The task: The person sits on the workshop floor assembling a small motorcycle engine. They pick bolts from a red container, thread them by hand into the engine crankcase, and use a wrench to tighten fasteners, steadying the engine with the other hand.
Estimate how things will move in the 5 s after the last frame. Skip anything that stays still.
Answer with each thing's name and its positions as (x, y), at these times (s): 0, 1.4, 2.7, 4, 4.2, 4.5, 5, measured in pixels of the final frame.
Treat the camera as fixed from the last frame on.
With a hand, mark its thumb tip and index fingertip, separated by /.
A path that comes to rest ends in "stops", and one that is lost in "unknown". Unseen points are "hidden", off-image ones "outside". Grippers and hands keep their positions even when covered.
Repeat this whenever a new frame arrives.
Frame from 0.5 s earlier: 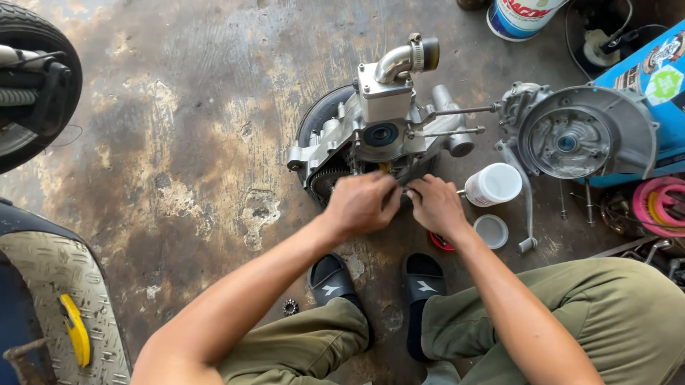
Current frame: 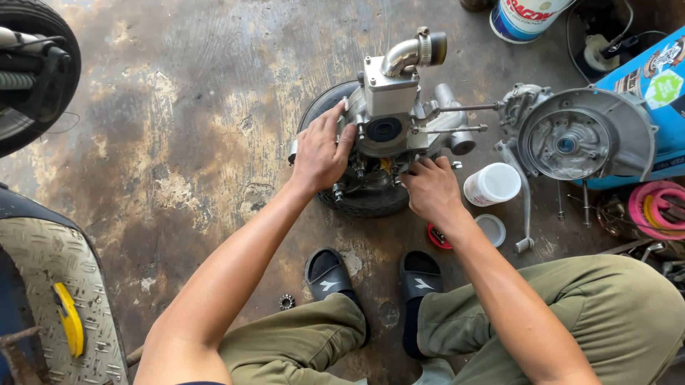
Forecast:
small metal wrench: (430, 171) (427, 181) (392, 211) (426, 187) (428, 177) (428, 176) (412, 197)
right hand: (402, 180)/(402, 179) (404, 185)/(398, 179) (394, 184)/(384, 200) (404, 184)/(403, 179) (404, 179)/(400, 177) (403, 180)/(400, 178) (399, 190)/(395, 185)

